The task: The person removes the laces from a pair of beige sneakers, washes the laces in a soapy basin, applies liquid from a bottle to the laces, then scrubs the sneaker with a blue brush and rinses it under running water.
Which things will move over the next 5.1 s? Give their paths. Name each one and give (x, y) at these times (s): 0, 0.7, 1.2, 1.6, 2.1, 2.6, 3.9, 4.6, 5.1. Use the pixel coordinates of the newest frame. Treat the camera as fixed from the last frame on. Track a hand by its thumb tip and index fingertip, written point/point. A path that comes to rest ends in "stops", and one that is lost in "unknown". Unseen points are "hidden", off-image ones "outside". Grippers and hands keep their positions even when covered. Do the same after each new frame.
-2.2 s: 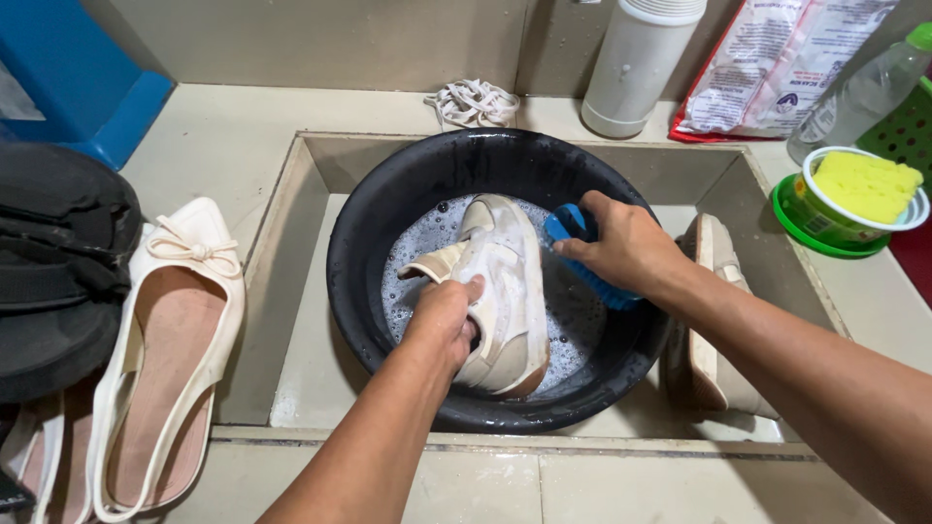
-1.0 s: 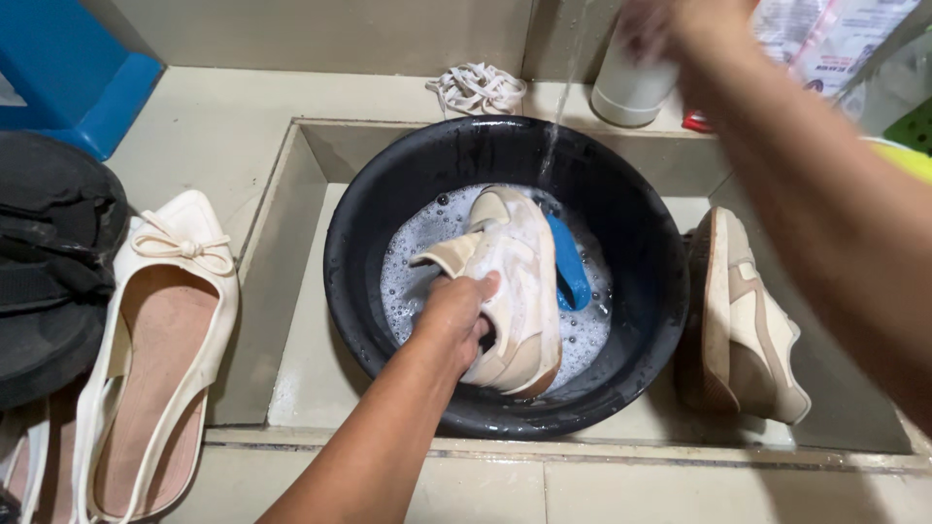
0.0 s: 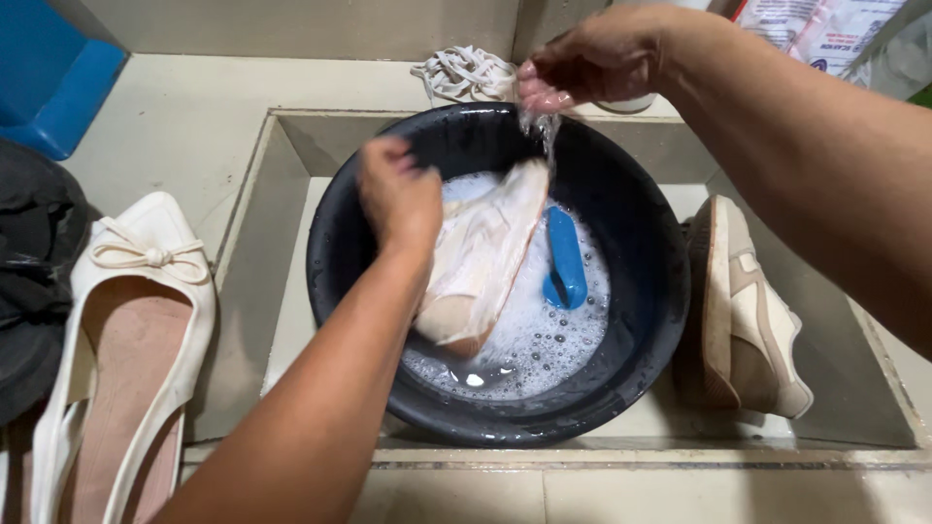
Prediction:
beige sneaker: (478, 262) (478, 262) (480, 265) (523, 273) (523, 273) (523, 273) (493, 253) (491, 269) (498, 278)
black plastic basin: (498, 274) (498, 274) (498, 274) (498, 274) (498, 274) (498, 274) (513, 260) (520, 267) (520, 267)
left hand: (432, 170)/(417, 149) (540, 123)/(545, 113) (475, 233)/(452, 240) (539, 139)/(544, 147) (565, 88)/(573, 92) (635, 71)/(554, 87) (479, 250)/(469, 222) (473, 245)/(470, 222) (496, 254)/(486, 252)
right hand: (537, 48)/(526, 79) (569, 34)/(551, 55) (559, 61)/(547, 87) (549, 16)/(534, 43) (548, 26)/(573, 51) (549, 7)/(544, 38) (621, 162)/(642, 141) (610, 201)/(598, 190) (600, 138)/(587, 126)

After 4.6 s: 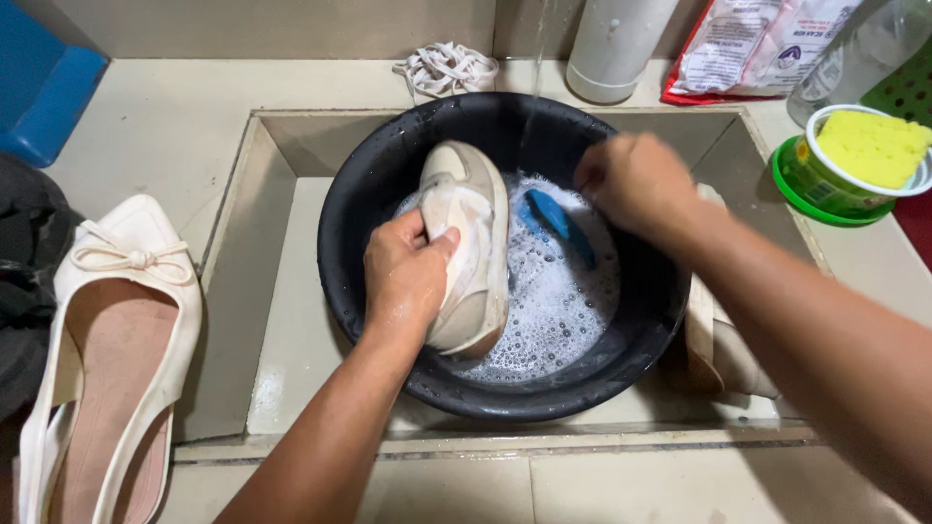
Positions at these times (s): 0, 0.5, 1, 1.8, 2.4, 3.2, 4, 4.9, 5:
beige sneaker: (466, 250) (475, 260) (500, 260) (500, 260) (500, 260) (492, 250) (506, 272) (495, 273) (496, 275)
blue scrub brush: (558, 226) (558, 226) (558, 226) (558, 226) (558, 226) (559, 227) (544, 201) (540, 262) (533, 226)
left hand: (456, 232)/(452, 210) (480, 242)/(471, 240) (529, 79)/(540, 77) (507, 47)/(542, 49) (524, 61)/(549, 79) (515, 267)/(508, 249) (501, 276)/(518, 241) (482, 280)/(496, 239) (478, 280)/(493, 246)
right hand: (592, 187)/(581, 176) (580, 124)/(567, 112) (532, 13)/(514, 32) (525, 10)/(524, 36) (532, 41)/(518, 55) (548, 232)/(543, 203) (526, 222)/(537, 180) (521, 275)/(520, 234) (527, 252)/(532, 206)

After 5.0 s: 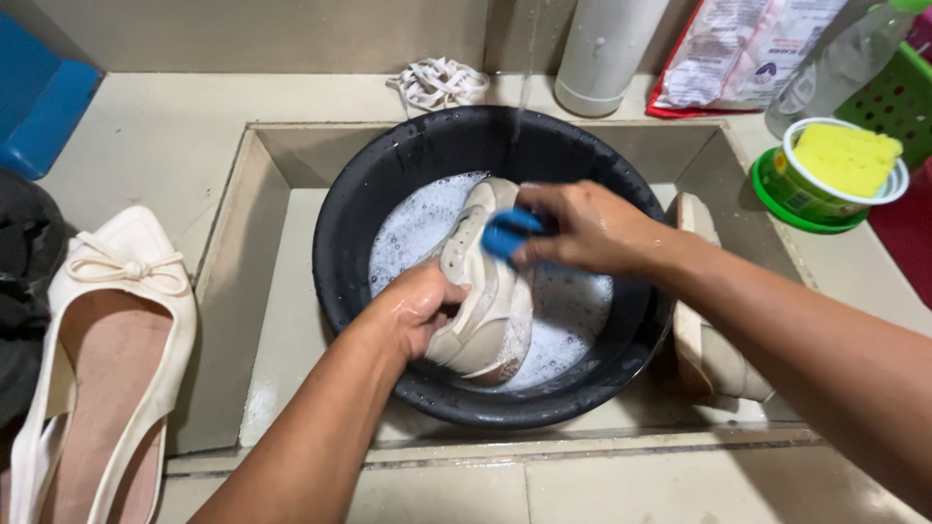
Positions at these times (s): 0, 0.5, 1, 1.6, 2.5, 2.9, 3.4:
beige sneaker: (485, 287) (484, 283) (481, 278) (477, 271) (467, 271) stops
blue scrub brush: (521, 239) (522, 236) (555, 292) (539, 242) (596, 227) (608, 159) hidden
left hand: (468, 291)/(482, 257) (463, 287)/(475, 262) (461, 283)/(472, 273) (458, 282)/(466, 276) (433, 266)/(421, 274) stops
right hand: (515, 263)/(521, 219) (522, 268)/(524, 219) (542, 312)/(526, 268) (538, 268)/(531, 219) (582, 193)/(589, 198) (624, 92)/(613, 56) unknown

